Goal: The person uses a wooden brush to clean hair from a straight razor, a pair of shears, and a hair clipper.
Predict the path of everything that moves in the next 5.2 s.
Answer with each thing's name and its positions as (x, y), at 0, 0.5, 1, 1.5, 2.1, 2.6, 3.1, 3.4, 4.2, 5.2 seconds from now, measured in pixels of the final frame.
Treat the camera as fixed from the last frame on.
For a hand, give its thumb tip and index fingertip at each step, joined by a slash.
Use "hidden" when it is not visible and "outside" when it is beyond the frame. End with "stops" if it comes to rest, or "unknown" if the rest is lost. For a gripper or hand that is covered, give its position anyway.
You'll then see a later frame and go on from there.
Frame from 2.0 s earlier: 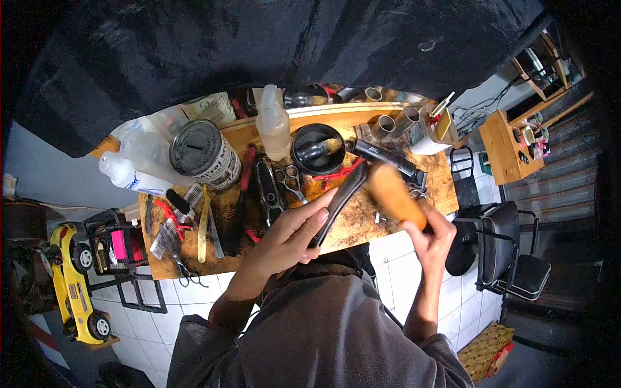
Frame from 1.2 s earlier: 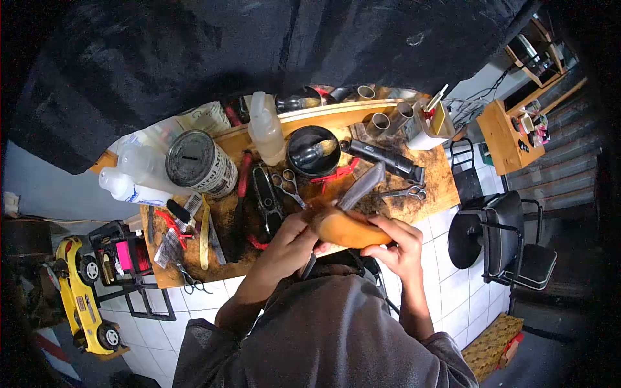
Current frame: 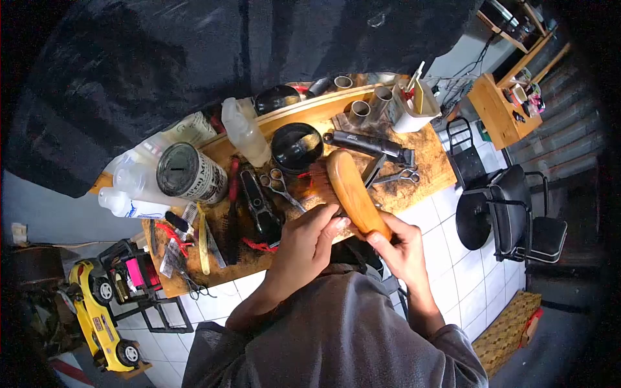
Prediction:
wooden bristle brush: (358, 199) (405, 188) (364, 216) (348, 218) (356, 199) (354, 178) (321, 216) (364, 170) (341, 236) (502, 195)
black straight razor: (370, 174) (358, 195) (363, 179) (364, 196) (350, 176) (333, 201) (341, 192) (315, 175) (338, 189) (456, 206)
left hand: (335, 219)/(340, 197) (344, 226)/(345, 198) (333, 225)/(332, 208) (315, 210)/(320, 196) (298, 198)/(306, 205) (309, 191)/(320, 195) (293, 186)/(303, 177) (280, 182)/(294, 173) (323, 200)/(347, 198) (424, 166)/(432, 198)
right hand: (365, 238)/(368, 215) (404, 229)/(421, 194) (377, 252)/(384, 214) (361, 250)/(370, 211) (363, 221)/(378, 193) (361, 209)/(375, 185) (337, 242)/(348, 212) (370, 204)/(386, 187) (354, 253)/(364, 218) (477, 198)/(478, 203)

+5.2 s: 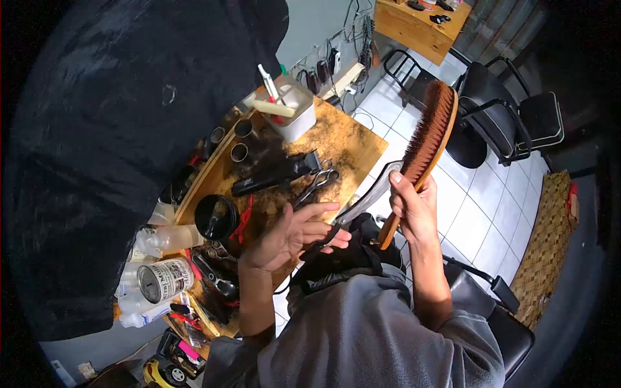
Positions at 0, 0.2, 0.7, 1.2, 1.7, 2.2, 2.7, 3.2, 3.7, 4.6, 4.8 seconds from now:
wooden bristle brush: (429, 147) (438, 131) (402, 100) (374, 77) (364, 74) (339, 74) (333, 83) (336, 80) (340, 84) (297, 198) (297, 204)
black straight razor: (365, 202) (380, 181) (368, 157) (353, 138) (340, 135) (313, 122) (284, 115) (296, 104) (289, 109) stops
left hand: (284, 200)/(336, 205) (289, 175)/(332, 180) (347, 156)/(341, 149) (341, 134)/(338, 130) (346, 142)/(333, 131) (307, 127)/(295, 118) (289, 115)/(272, 108) (296, 99)/(282, 87) (301, 130)/(294, 124) (284, 237)/(278, 232) (286, 238)/(282, 232)
right hand: (393, 174)/(400, 176) (408, 153)/(416, 158) (383, 130)/(391, 127) (363, 112)/(365, 107) (351, 102)/(355, 103) (333, 99)/(333, 103) (329, 107)/(327, 110) (331, 104)/(337, 106) (335, 116)/(335, 116) (329, 184)/(321, 179) (325, 179)/(316, 179)

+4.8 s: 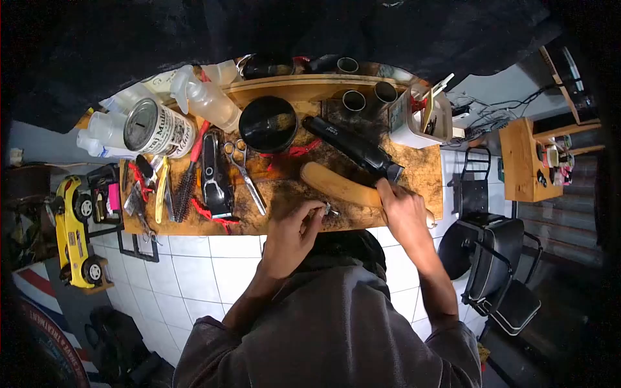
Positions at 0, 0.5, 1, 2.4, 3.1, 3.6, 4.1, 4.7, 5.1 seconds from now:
wooden bristle brush: (349, 190) (336, 192) (329, 157) (359, 176) (354, 207) (406, 164) (342, 193) (332, 205) (327, 187)
silver thinning shears: hidden (326, 208) (338, 219) (305, 212) (315, 188) (318, 187) (296, 161) (334, 185) hidden
left hand: (321, 212)/(321, 204) (322, 218)/(320, 213) (332, 212)/(346, 201) (290, 226)/(306, 199) (304, 189)/(322, 180) (313, 197)/(325, 184) (311, 178)/(309, 149) (314, 177)/(314, 160) (306, 184)/(306, 169)
right hand: (390, 198)/(386, 191) (379, 196)/(372, 186) (340, 205)/(355, 179) (359, 213)/(381, 187) (356, 240)/(374, 211) (395, 200)/(409, 186) (343, 230)/(362, 199) (335, 241)/(356, 209) (334, 236)/(359, 198)

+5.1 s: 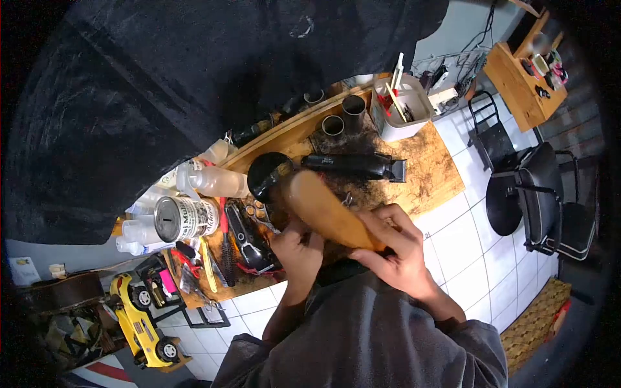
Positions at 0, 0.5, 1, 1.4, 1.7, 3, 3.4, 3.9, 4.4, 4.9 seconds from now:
wooden bristle brush: (333, 216) (323, 236) (320, 253) (394, 221) (347, 266) (376, 175) (358, 217) (357, 221) (360, 235) (357, 210)
silver thinning shears: hidden hidden hidden (315, 227) (341, 227) (349, 220) (350, 224) (341, 213) (312, 200) (324, 213)
left hand: (320, 218)/(315, 206) (310, 236)/(304, 228) (304, 245)/(298, 235) (301, 232)/(287, 226) (325, 219)/(344, 199) (348, 223)/(350, 209) (343, 233)/(348, 204) (330, 222)/(339, 206) (298, 198)/(307, 178) (314, 206)/(320, 181)
right hand: (355, 255)/(364, 214) (336, 281)/(349, 242) (326, 294)/(340, 260) (388, 254)/(405, 228) (374, 285)/(368, 254) (390, 216)/(393, 184) (386, 238)/(380, 204) (384, 239)/(381, 206) (382, 256)/(377, 225) (376, 237)/(378, 202)

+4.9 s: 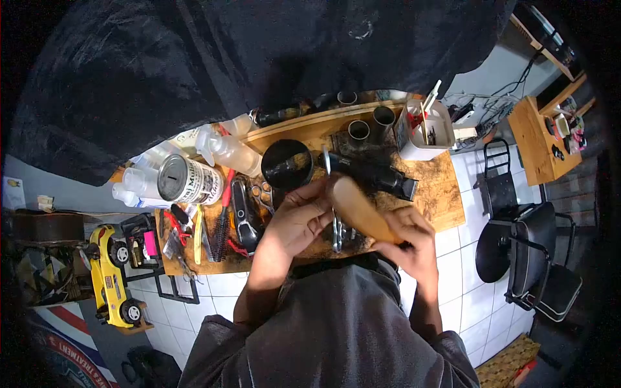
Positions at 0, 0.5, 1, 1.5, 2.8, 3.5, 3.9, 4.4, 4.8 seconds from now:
wooden bristle brush: (365, 214) (367, 209) (382, 199) (416, 206) (415, 193) (362, 236) (396, 188) (389, 182) (368, 217)
silver thinning shears: (333, 209) (349, 228) (351, 221) (357, 206) (358, 224) (360, 214) (351, 212) (349, 210) (352, 239)
left hand: (326, 199)/(337, 178) (344, 208)/(356, 191) (343, 203)/(352, 186) (344, 193)/(354, 178) (349, 232)/(360, 220) (347, 229)/(355, 209) (348, 223)/(356, 204) (348, 221)/(359, 200) (320, 201)/(342, 196)
right hand: (376, 245)/(386, 211) (377, 248)/(386, 218) (383, 243)/(398, 211) (377, 246)/(387, 219) (407, 223)/(426, 205) (376, 258)/(386, 230) (395, 222)/(413, 197) (390, 212)/(409, 186) (379, 245)/(391, 213)

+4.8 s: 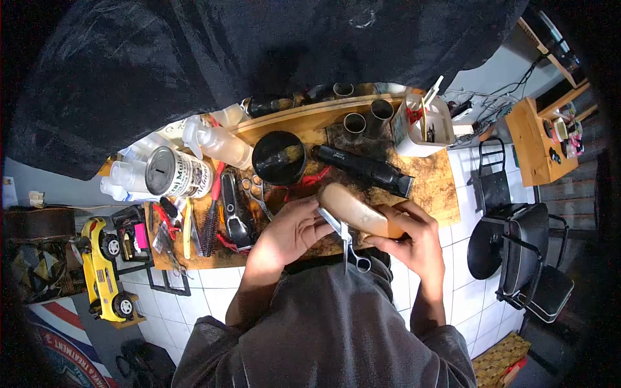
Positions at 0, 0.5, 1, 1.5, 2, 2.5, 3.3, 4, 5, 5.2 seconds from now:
wooden bristle brush: (362, 214) (380, 190) (359, 251) (357, 248) (361, 252) (366, 261) (389, 194) (360, 219) (368, 204) (411, 167)
silver thinning shears: (345, 238) (344, 226) (322, 206) (325, 205) (327, 215) (313, 214) (346, 222) (351, 200) (343, 221) (341, 212)
left hand: (313, 197)/(336, 192) (335, 212)/(356, 205) (297, 180)/(329, 180) (303, 182)/(326, 177) (310, 193)/(332, 182) (304, 184)/(321, 175) (343, 236)/(355, 201) (340, 231)/(346, 197) stops
right hand: (373, 244)/(386, 211) (375, 223)/(392, 201) (371, 272)/(377, 239) (370, 271)/(374, 238) (376, 274)/(380, 241) (378, 285)/(383, 252) (387, 229)/(402, 204) (365, 245)/(377, 216) (373, 236)/(387, 207) (405, 200)/(421, 179)

